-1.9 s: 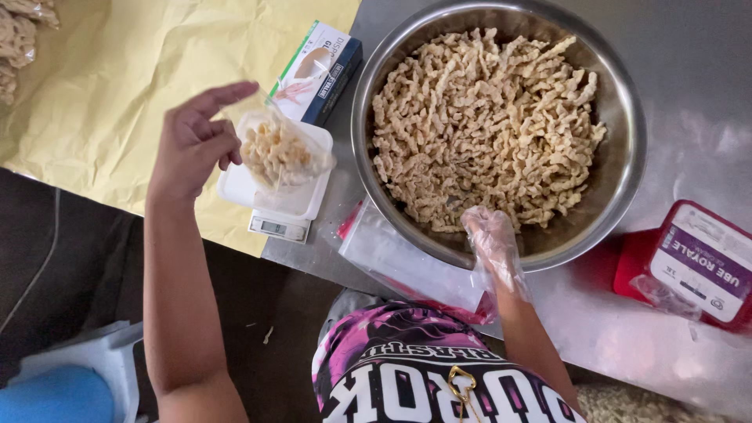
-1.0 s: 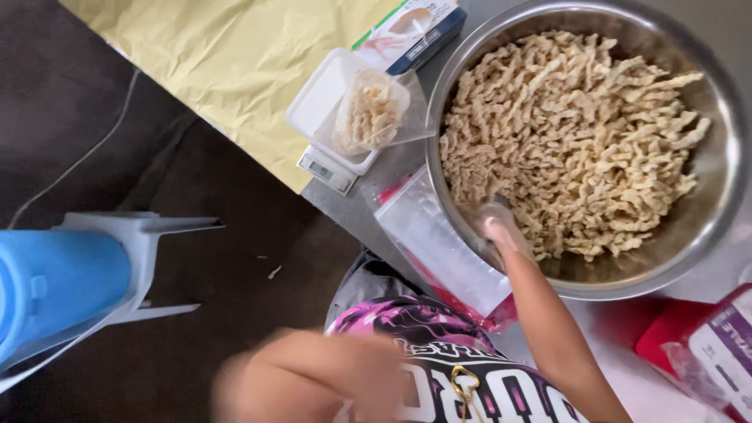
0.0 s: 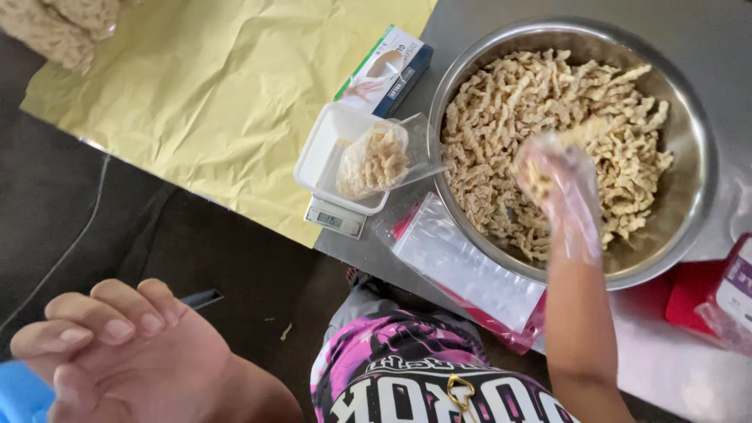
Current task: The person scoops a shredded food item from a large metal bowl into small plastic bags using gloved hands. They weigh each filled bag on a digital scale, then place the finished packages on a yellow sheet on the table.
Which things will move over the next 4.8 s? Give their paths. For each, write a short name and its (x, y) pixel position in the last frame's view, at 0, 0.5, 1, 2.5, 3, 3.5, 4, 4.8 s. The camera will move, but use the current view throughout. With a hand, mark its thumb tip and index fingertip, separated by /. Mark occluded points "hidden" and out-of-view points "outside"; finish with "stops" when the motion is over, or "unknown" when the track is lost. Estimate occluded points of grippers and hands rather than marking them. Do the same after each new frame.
left hand: (59, 377)/(94, 339) outside (32, 197)/(52, 189) (102, 182)/(114, 190) (121, 210)/(131, 207) (130, 203)/(141, 207) (162, 195)/(168, 199) (149, 208)/(158, 210)
right hand: (532, 144)/(527, 148) (427, 103)/(429, 93) (414, 114)/(420, 115) (490, 200)/(498, 203) (467, 220)/(469, 218) (483, 216)/(483, 213) (535, 146)/(527, 141) (562, 125)/(556, 122)

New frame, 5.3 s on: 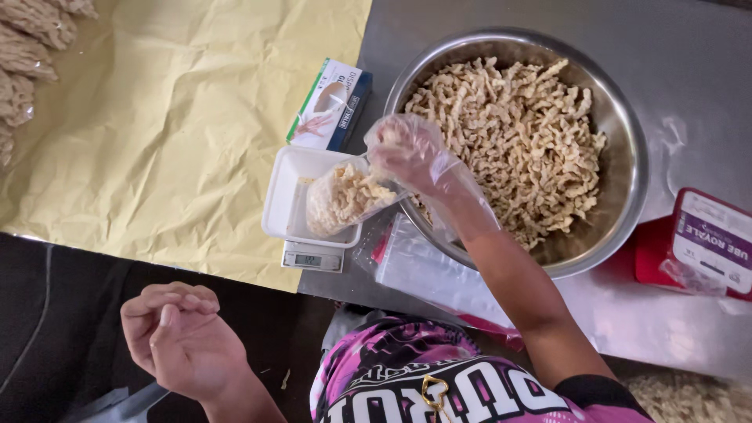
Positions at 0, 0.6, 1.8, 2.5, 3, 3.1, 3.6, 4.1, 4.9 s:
clear plastic bag of shredded food: (347, 197) (347, 197) (347, 197) (347, 197) (347, 197) (347, 197) (347, 197) (347, 197) (349, 137)
left hand: (168, 312)/(178, 314) (175, 303)/(183, 301) (116, 309)/(124, 309) (125, 291)/(130, 296) (125, 307)/(133, 306) (122, 313)/(129, 313) (138, 298)/(142, 299) (198, 254)/(200, 253) (309, 119)/(307, 116)
right hand: (375, 135)/(376, 138) (403, 121)/(408, 127) (468, 228)/(467, 223) (533, 173)/(530, 171) (411, 165)/(412, 150) (409, 164)/(405, 148) (411, 158)/(410, 144) (548, 177)/(529, 152) (545, 209)/(545, 207)

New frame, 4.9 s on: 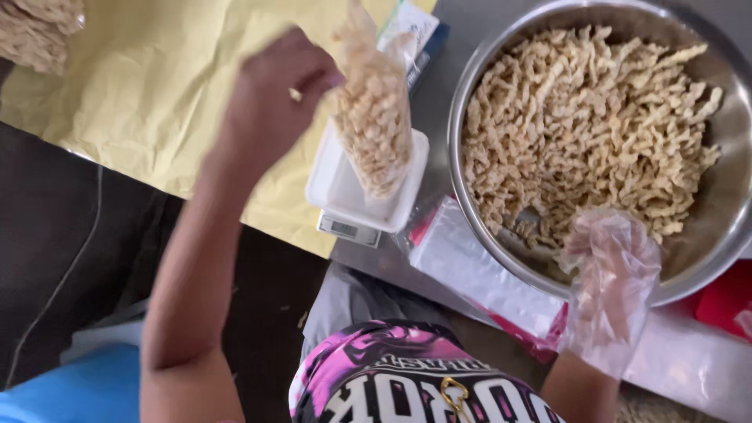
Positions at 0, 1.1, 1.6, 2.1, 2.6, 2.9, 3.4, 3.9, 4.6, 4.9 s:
clear plastic bag of shredded food: (374, 115) (149, 66) (29, 58) (50, 48) stops
clear plastic bag of shredded food: hidden hidden hidden hidden hidden (473, 250) (473, 250) (456, 278) (472, 307) (484, 319)
left hand: (330, 85)/(328, 82) (71, 9)/(73, 15) outside (16, 35)/outside (367, 262)/(369, 251) (479, 300)/(478, 296) (528, 285)/(521, 277) (509, 295)/(507, 294) (469, 306)/(469, 301) (470, 321)/(465, 312)
right hand: (598, 227)/(599, 224) (534, 262)/(524, 260) (521, 230)/(507, 234) (483, 260)/(482, 253) outside outside outside (586, 291)/(592, 276) (588, 167)/(556, 160) (590, 157)/(557, 149)

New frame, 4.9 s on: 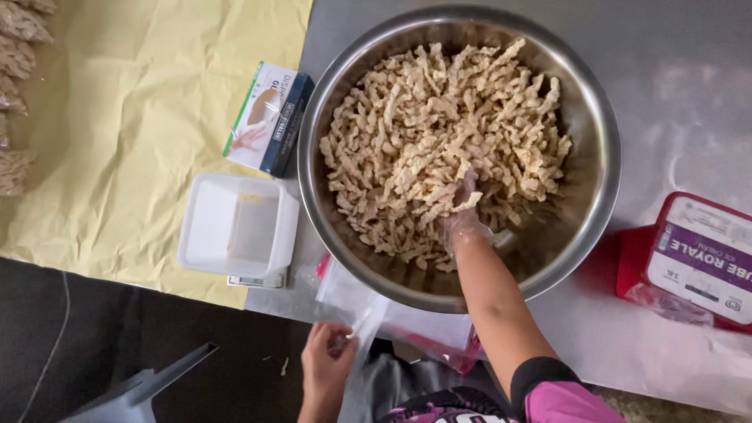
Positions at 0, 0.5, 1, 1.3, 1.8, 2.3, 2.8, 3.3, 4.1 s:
clear plastic bag of shredded food: (357, 335) (367, 250) (357, 249) (355, 254) (346, 246) (309, 262) (315, 263) (347, 236) (338, 256)
left hand: (354, 338)/(348, 331) (403, 236)/(378, 224) (374, 225)/(368, 182) (363, 244)/(349, 190) (329, 261)/(312, 205) (292, 278)/(267, 224) (298, 284)/(274, 233) (337, 244)/(312, 196) (343, 246)/(297, 190)
right hand: (457, 157)/(433, 155) (474, 142)/(447, 126) (443, 170)/(419, 173) (431, 184)/(437, 159) (386, 195)/(383, 176) (441, 177)/(431, 178) (418, 166)/(402, 167) (432, 131)/(407, 120) (338, 221)/(324, 186)

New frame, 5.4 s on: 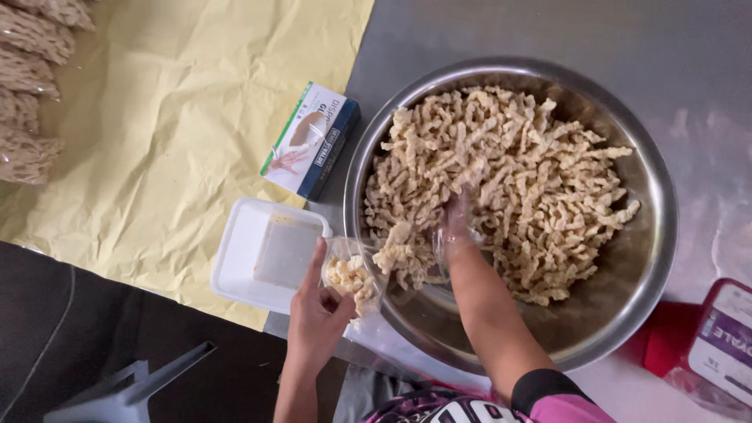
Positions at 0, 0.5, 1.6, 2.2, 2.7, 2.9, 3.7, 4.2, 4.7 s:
clear plastic bag of shredded food: (353, 277) (369, 282) (376, 310) (341, 306) (357, 301) (370, 292) (388, 305) (365, 313) (355, 314)
left hand: (348, 296)/(316, 238) (366, 291)/(333, 235) (376, 313)/(338, 252) (336, 330)/(304, 274) (347, 326)/(320, 261) (368, 312)/(337, 250) (399, 318)/(362, 252) (359, 340)/(318, 280) (348, 344)/(309, 289)
right hand: (463, 176)/(443, 171) (466, 191)/(442, 172) (451, 304)/(450, 292) (416, 195)/(418, 198) (453, 170)/(443, 169) (469, 168)/(452, 161) (420, 256)/(403, 226) (517, 250)/(499, 211) (445, 210)/(441, 211)

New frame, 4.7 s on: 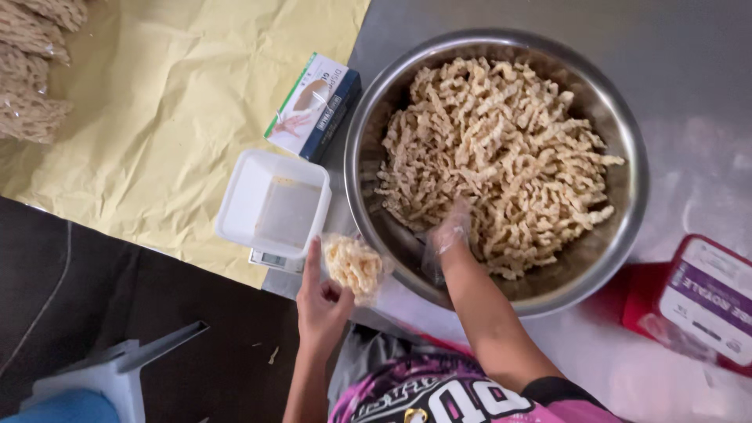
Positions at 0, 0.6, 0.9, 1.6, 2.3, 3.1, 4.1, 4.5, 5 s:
clear plastic bag of shredded food: (354, 266) (357, 286) (366, 259) (360, 234) (377, 229) (300, 232) (296, 191) (315, 208) (315, 208)
left hand: (346, 293)/(310, 239) (343, 299)/(311, 242) (364, 274)/(333, 211) (400, 248)/(367, 194) (382, 263)/(328, 198) (202, 287)/(161, 183) (236, 193)/(241, 134) (177, 255)/(156, 222) (129, 311)/(118, 293)
right hand: (443, 181)/(438, 184) (433, 153)/(416, 148) (455, 137)/(428, 126) (402, 181)/(383, 160) (374, 286)/(358, 200) (476, 249)/(471, 247) (414, 277)/(411, 273) (335, 211)/(336, 209) (339, 234)/(340, 228)

